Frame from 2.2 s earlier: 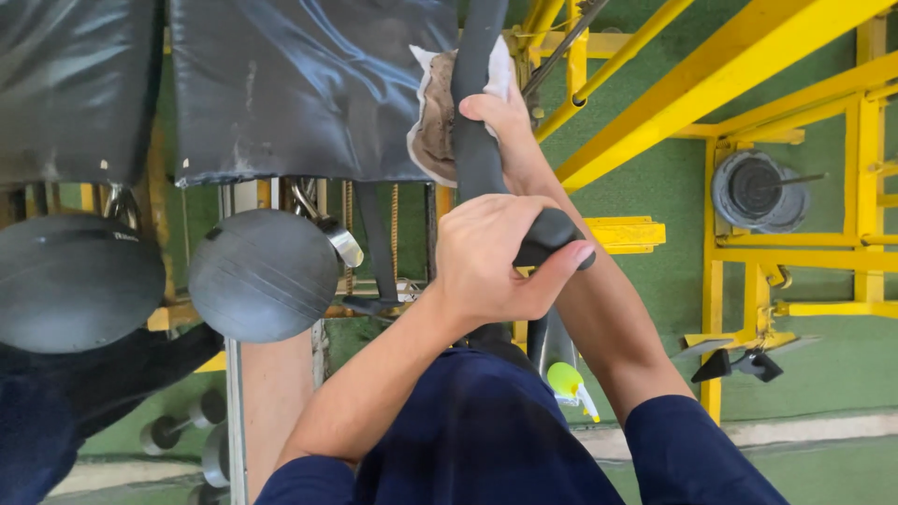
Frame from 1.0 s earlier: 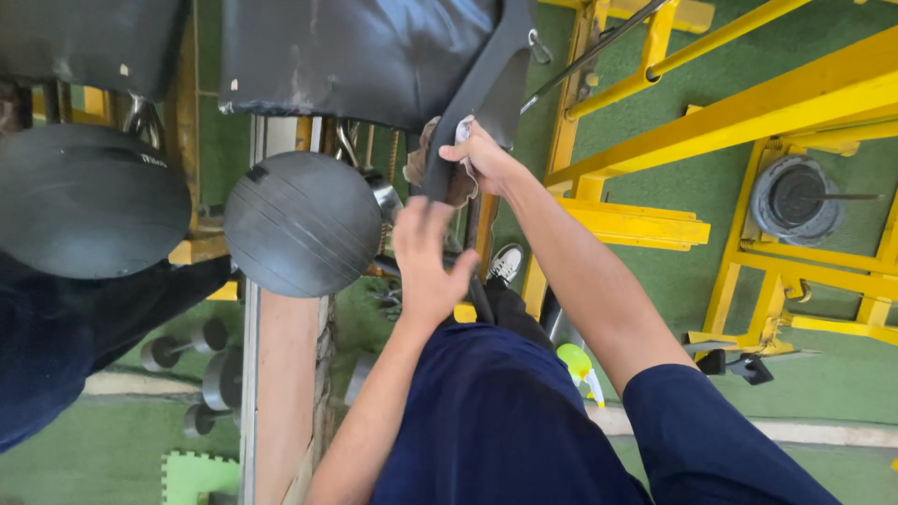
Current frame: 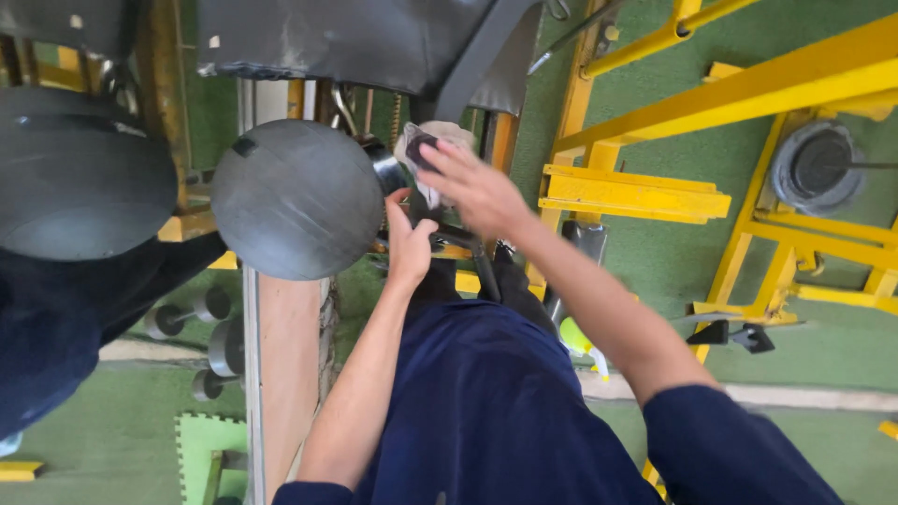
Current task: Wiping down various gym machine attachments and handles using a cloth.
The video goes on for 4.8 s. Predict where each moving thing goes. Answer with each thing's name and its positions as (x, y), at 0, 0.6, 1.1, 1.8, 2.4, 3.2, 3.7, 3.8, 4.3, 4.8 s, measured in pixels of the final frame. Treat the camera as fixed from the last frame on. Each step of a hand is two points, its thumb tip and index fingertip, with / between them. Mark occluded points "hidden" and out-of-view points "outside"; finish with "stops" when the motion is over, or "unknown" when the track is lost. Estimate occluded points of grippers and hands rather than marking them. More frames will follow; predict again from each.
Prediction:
white stained cloth: (429, 150) (471, 105) (510, 39) (523, 49) (538, 62) outside outside outside outside outside
black wide-grip attachment with paddle handles: (484, 45) (505, 27) (532, 18) outside (549, 16) outside stops
left hand: (431, 223)/(410, 191) (445, 200)/(430, 171) (465, 158)/(448, 172) (483, 136)/(466, 108) (526, 104)/(543, 31) (531, 68)/(545, 26) (530, 65)/(542, 26) (530, 63)/(541, 23) (531, 63)/(543, 23) (534, 66)/(544, 30)
right hand: (463, 194)/(424, 172) (466, 151)/(459, 121) (520, 55)/(513, 39) (514, 79)/(518, 56) (535, 58)/(535, 48) outside outside outside outside outside

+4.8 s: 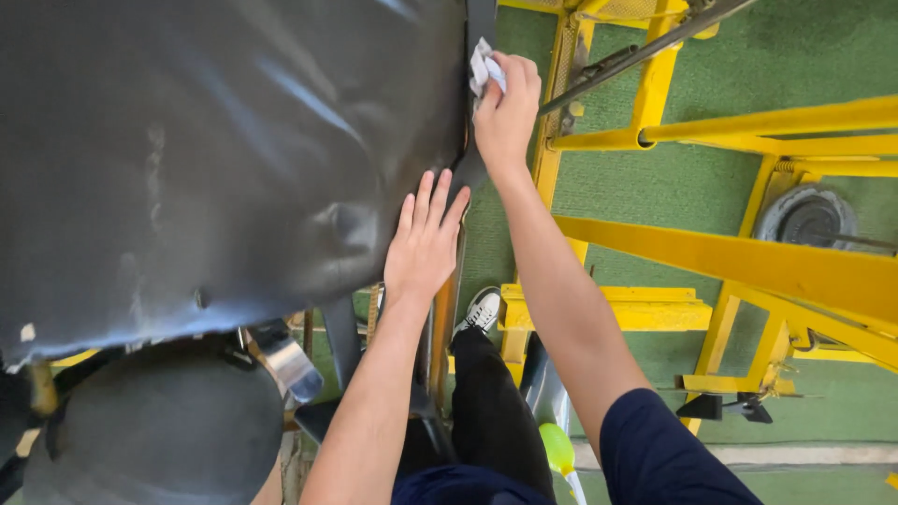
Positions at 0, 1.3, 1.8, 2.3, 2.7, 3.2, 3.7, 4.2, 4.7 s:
white stained cloth: (485, 67) (443, 429) outside (542, 494) (573, 476) (665, 358) (655, 306) (655, 310) (666, 378)
black wide-grip attachment with paddle handles: (478, 112) (511, 202) (534, 252) (520, 282) (533, 302) (589, 300) (611, 256) (618, 258) (626, 289)
left hand: (456, 226)/(463, 187) (426, 372)/(407, 352) (469, 389)/(449, 366) (495, 391)/(478, 384) (521, 370)/(513, 361) (589, 281)/(605, 290) (631, 259)/(629, 240) (641, 266)/(638, 235) (665, 335)/(672, 307)
right hand: (495, 86)/(495, 59) (445, 435)/(442, 402) outside (545, 504)/(526, 484) (575, 485)/(558, 461) (640, 343)/(639, 325) (659, 275)/(656, 259) (660, 286)/(670, 261) (674, 346)/(680, 333)

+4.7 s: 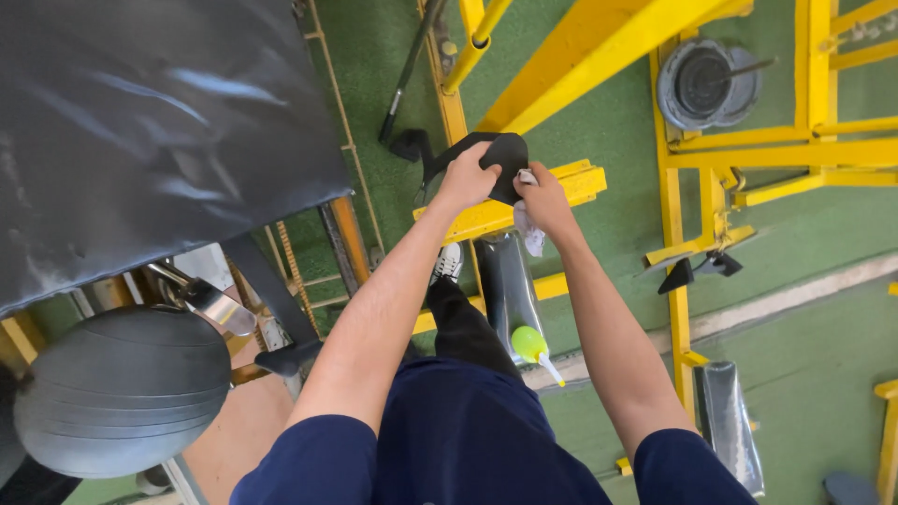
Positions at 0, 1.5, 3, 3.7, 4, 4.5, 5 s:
white stained cloth: (528, 213) (602, 234) (296, 276) (340, 280) (359, 269) (397, 277) (374, 267)
black wide-grip attachment with paddle handles: (470, 151) (497, 182) (466, 182) stops
long black lat pulldown bar: (337, 245) (337, 245) (322, 232) (344, 206) (354, 184) (367, 142) (352, 130)
black vinyl padded mat: (147, 112) (147, 112) (147, 112) (132, 164) (124, 161) (112, 165) (80, 166)
left hand: (498, 168)/(497, 143) (534, 218)/(532, 199) (225, 241)/(240, 236) (167, 225)/(195, 223) (182, 227)/(211, 227) (244, 231)/(238, 238) (343, 223)/(353, 211)
right hand: (518, 180)/(525, 171) (593, 222)/(609, 208) (285, 284)/(304, 269) (313, 275)/(318, 261) (339, 277)/(344, 272) (374, 288)/(372, 272) (350, 284)/(345, 274)

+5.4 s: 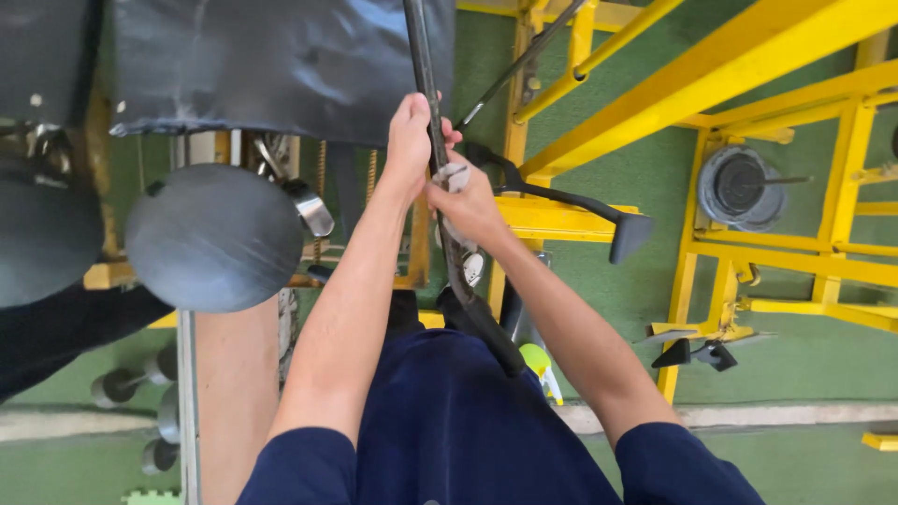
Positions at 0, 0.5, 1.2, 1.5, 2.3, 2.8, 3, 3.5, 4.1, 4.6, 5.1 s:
white stained cloth: (452, 182) (425, 170) (336, 53) (360, 80) (341, 105) (352, 7) (371, 18) (361, 100) (364, 28) (364, 42) outside
long black lat pulldown bar: (424, 77) (338, 69) (339, 55) (328, 33) (348, 99) (362, 148) (375, 173) (363, 207) (361, 209) (359, 241) (373, 210)
left hand: (418, 95)/(440, 103) (333, 99)/(357, 116) (353, 111)/(328, 111) (338, 139)/(312, 128) (351, 145)/(332, 142) (336, 162)/(356, 157) (354, 210)/(366, 197) (354, 152)/(376, 181) (356, 180)/(368, 215) (352, 131)/(389, 151) (380, 151)/(385, 179)
right hand: (428, 188)/(425, 163) (410, 150)/(413, 135) (337, 74)/(340, 43) (362, 64)/(353, 57) (336, 85)/(334, 91) outside outside (375, 69)/(373, 72) outside outside/(373, 1) outside

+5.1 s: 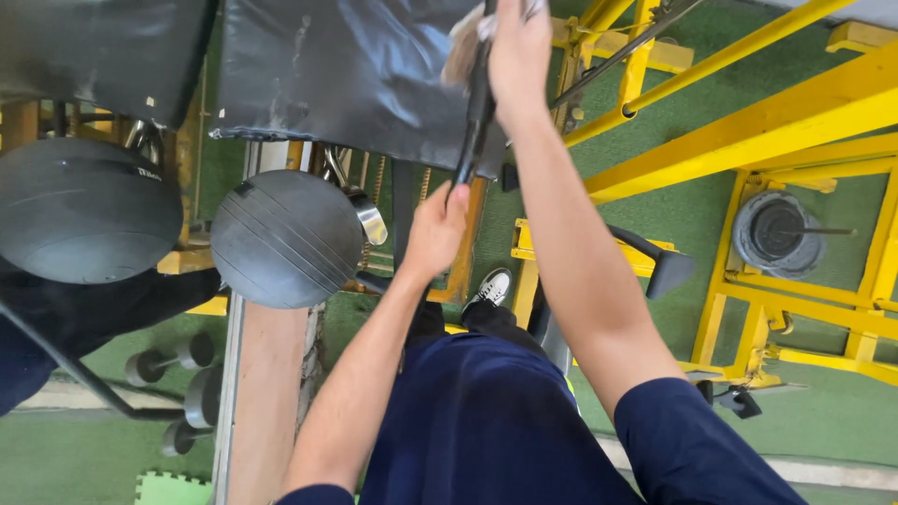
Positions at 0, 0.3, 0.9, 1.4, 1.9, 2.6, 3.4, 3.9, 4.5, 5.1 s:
white stained cloth: (477, 39) (450, 104) (507, 53) (466, 99) (472, 13) (485, 47) (430, 134) (454, 115) (444, 124) (442, 104)
long black lat pulldown bar: (443, 238) (427, 258) (446, 240) (425, 269) (422, 241) (440, 218) (451, 106) (452, 129) (459, 110) (449, 101)
left hand: (463, 186)/(461, 212) (453, 168)/(459, 194) (471, 183)/(474, 207) (459, 169)/(471, 171) (445, 178)/(447, 208) (419, 189)/(457, 202) (448, 193)/(434, 190) (444, 202)/(432, 192) (457, 155)/(442, 118) (435, 248)/(425, 248)
right hand: outside/(497, 19) (480, 60)/(480, 46) (513, 39)/(520, 24) (476, 84)/(499, 50) outside (505, 26)/(501, 20) (429, 187)/(419, 176) (463, 152)/(437, 132) (457, 111)/(445, 108) (459, 71)/(453, 63)

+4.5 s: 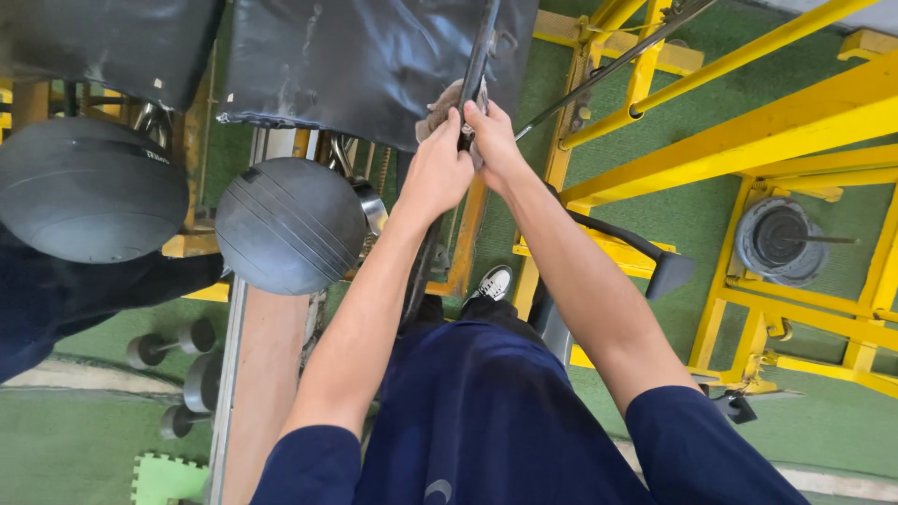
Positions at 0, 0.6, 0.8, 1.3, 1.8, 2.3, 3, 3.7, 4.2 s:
white stained cloth: (452, 112) (451, 92) (465, 86) (469, 165) (442, 159) (438, 150) (465, 178) (451, 146) (451, 175)
long black lat pulldown bar: (467, 98) (458, 88) (475, 71) (497, 73) (454, 70) (437, 64) (454, 80) (452, 95) (441, 88)
left hand: (464, 144)/(450, 106) (439, 236)/(429, 236) (452, 212)/(443, 206) (480, 232)/(460, 203) (469, 225)/(437, 192) (458, 229)/(433, 185) (467, 228)/(469, 227) (419, 211)/(458, 204) (428, 215)/(466, 228)
right hand: (465, 99)/(454, 96) (469, 58)/(463, 51) (459, 99)/(479, 57) (465, 190)/(477, 140) (448, 179)/(456, 124) (440, 166)/(451, 118) (469, 208)/(461, 188) (451, 180)/(445, 163) (450, 202)/(445, 177)

